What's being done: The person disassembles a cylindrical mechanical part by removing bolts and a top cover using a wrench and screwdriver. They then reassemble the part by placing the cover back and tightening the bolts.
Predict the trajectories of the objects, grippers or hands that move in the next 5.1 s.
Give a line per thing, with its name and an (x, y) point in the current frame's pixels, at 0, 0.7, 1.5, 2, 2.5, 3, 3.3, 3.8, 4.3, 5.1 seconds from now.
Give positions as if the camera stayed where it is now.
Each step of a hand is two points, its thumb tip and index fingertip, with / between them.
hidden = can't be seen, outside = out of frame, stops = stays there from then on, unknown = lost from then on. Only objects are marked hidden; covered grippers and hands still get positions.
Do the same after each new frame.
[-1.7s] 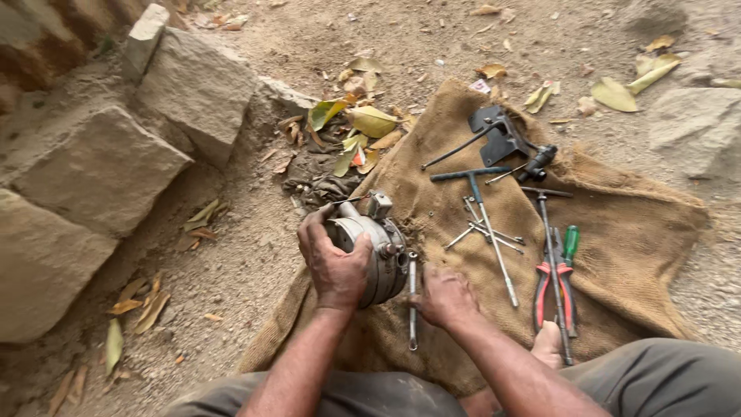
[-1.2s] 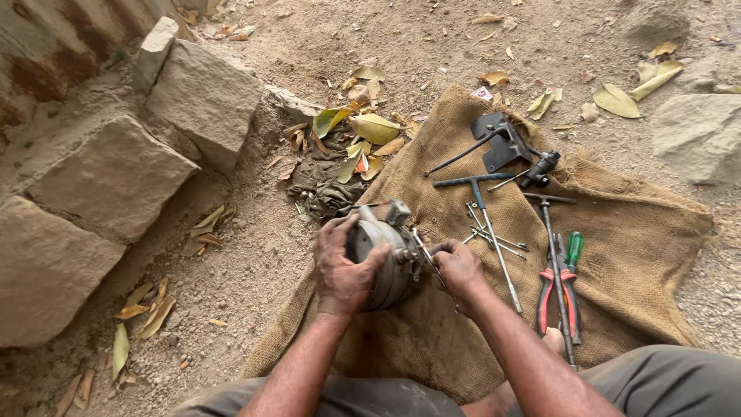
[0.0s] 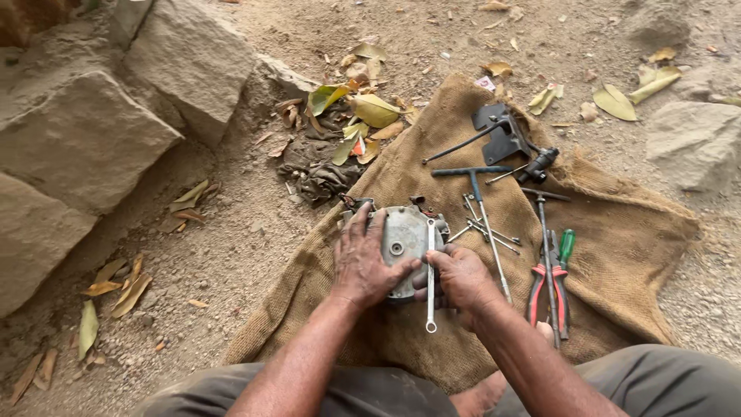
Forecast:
cylindrical metal housing: (396, 250) (394, 263) (383, 242) (385, 255) (383, 250) (377, 256) (377, 256) (395, 252) (396, 251) (379, 256)
silver ring wrench: (431, 276) (450, 287) (414, 187) (409, 275) (471, 215) (483, 232) (491, 244) (506, 265) stops
left hand: (420, 266)/(376, 207) (431, 307)/(404, 224) (409, 263)/(373, 218) (326, 220)/(330, 211) (413, 263)/(419, 227) (438, 345)/(457, 318) (437, 296)/(443, 294) (439, 220)/(429, 216) (439, 224)/(429, 223) (354, 221)/(359, 206)
right hand: (428, 252)/(422, 258) (444, 263)/(441, 284) (390, 150)/(394, 144) (405, 328)/(387, 316) (501, 195)/(499, 182) (338, 227)/(325, 215) (412, 351)/(401, 345) (458, 252)/(449, 232) (453, 201)/(430, 226) (416, 233)/(411, 231)

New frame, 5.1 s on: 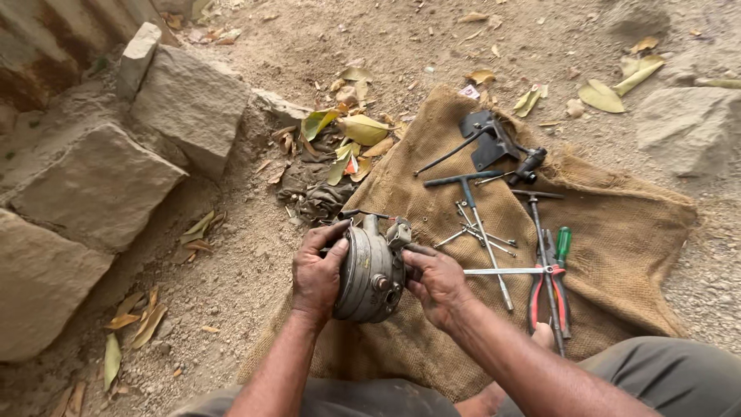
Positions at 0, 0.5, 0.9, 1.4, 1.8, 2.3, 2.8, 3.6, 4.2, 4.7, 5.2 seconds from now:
cylindrical metal housing: (368, 273) (363, 275) (367, 274) (365, 274) (365, 275) (358, 275) (358, 274) (362, 274) (309, 279) (379, 261) (402, 272)
long thin bolt: hidden hidden hidden hidden hidden hidden hidden (402, 254) (427, 250) (449, 185) (410, 224)
left hand: (343, 241)/(348, 227) (337, 229)/(336, 233) (347, 227)/(343, 230) (339, 230)/(346, 230) (346, 221)/(336, 248) (329, 216)/(329, 247) (338, 236)/(333, 247) (335, 235)/(328, 244) (280, 241)/(274, 254) (393, 217)/(389, 220) (362, 235)/(366, 227)
right hand: (405, 248)/(402, 246) (402, 256)/(400, 249) (403, 259)/(399, 252) (406, 258)/(400, 252) (406, 259)/(401, 254) (406, 253)/(398, 255) (397, 248)/(395, 252) (416, 254)/(411, 256) (431, 257)/(430, 244) (450, 198)/(439, 196) (427, 232)/(432, 234)

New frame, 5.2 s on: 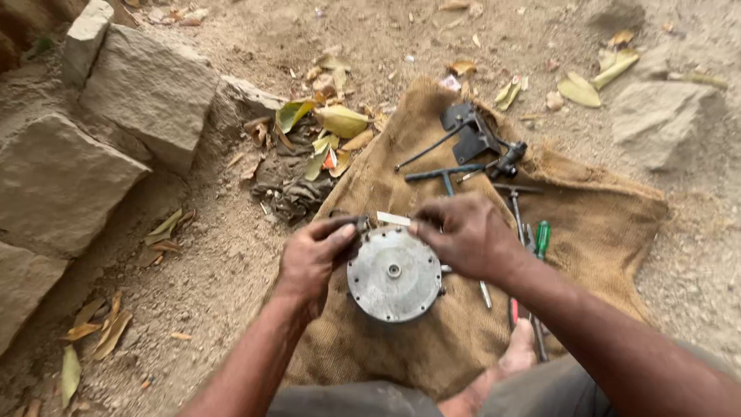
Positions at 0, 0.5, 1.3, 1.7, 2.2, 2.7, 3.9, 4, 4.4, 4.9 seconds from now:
silver ring wrench: (448, 269) (448, 269) (448, 269) (448, 269) (448, 269) (448, 269) (459, 266) (510, 280) (428, 280) (428, 276)
long thin bolt: (396, 219) (400, 228) (383, 246) (385, 248) (397, 248) (381, 248) (427, 194) stops
left hand: (347, 232)/(351, 222) (354, 233)/(361, 226) (361, 241)/(368, 235) (365, 245)/(368, 237) (366, 243)/(369, 236) (367, 245)/(369, 238) (337, 240)/(337, 233) (334, 239)/(335, 233) (362, 255)/(362, 239) (380, 275)/(377, 238)
right hand: (416, 229)/(420, 230) (408, 232)/(409, 227) (393, 246)/(410, 250) (391, 242)/(407, 246) (390, 246)/(404, 248) (387, 252)/(401, 241) (470, 269)/(462, 258) (480, 259)/(484, 253) (410, 245)/(403, 258) (406, 244)/(419, 245)

